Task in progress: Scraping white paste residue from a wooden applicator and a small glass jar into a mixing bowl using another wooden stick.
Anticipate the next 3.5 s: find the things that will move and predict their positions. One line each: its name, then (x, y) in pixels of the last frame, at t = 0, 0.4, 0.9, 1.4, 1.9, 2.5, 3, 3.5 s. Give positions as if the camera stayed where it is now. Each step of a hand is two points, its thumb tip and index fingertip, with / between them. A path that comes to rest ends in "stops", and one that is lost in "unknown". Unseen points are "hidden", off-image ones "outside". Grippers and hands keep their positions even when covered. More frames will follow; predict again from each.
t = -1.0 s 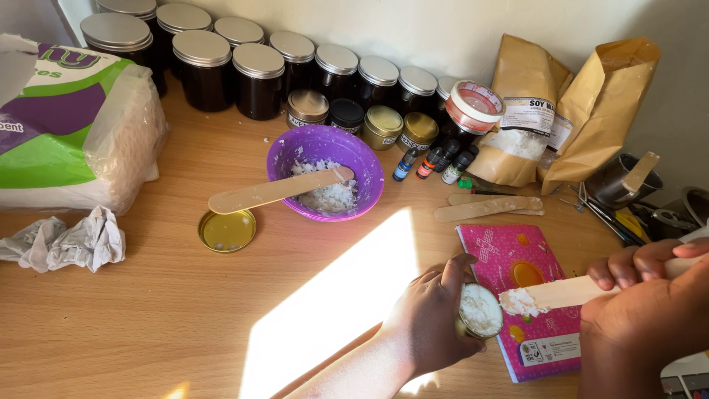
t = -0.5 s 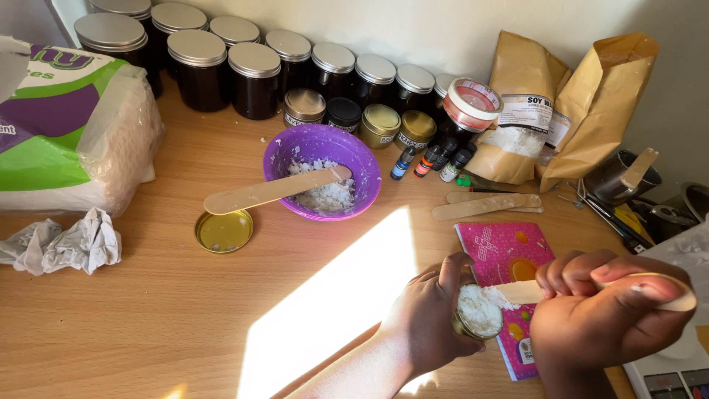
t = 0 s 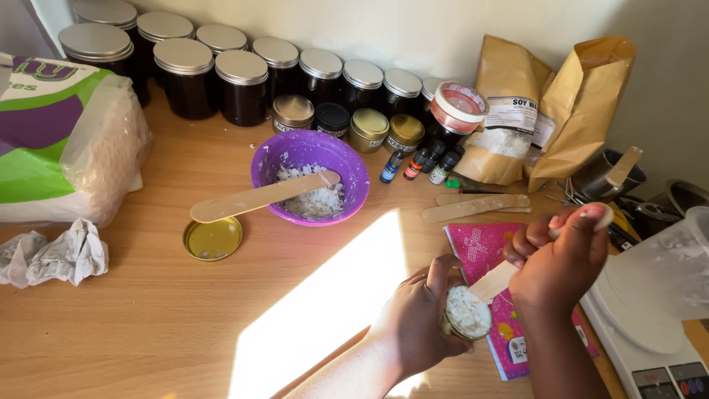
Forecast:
wooden stick with paste on its tip: (534, 253) (562, 273) (572, 281) (586, 289) (579, 288) (580, 289) (561, 292) (563, 279)
left hand: (471, 352)/(461, 263) (456, 339)/(456, 256) (467, 326)/(464, 244) (468, 335)/(456, 240) (465, 330)/(459, 239) (477, 351)/(456, 239) (473, 345)/(460, 249) (471, 341)/(460, 254)
right hand: (605, 204)/(561, 232) (640, 253)/(585, 261) (660, 271)/(602, 271) (682, 288)/(623, 287) (668, 292)/(609, 279) (672, 295)/(613, 283) (638, 300)/(584, 284) (638, 276)/(592, 267)

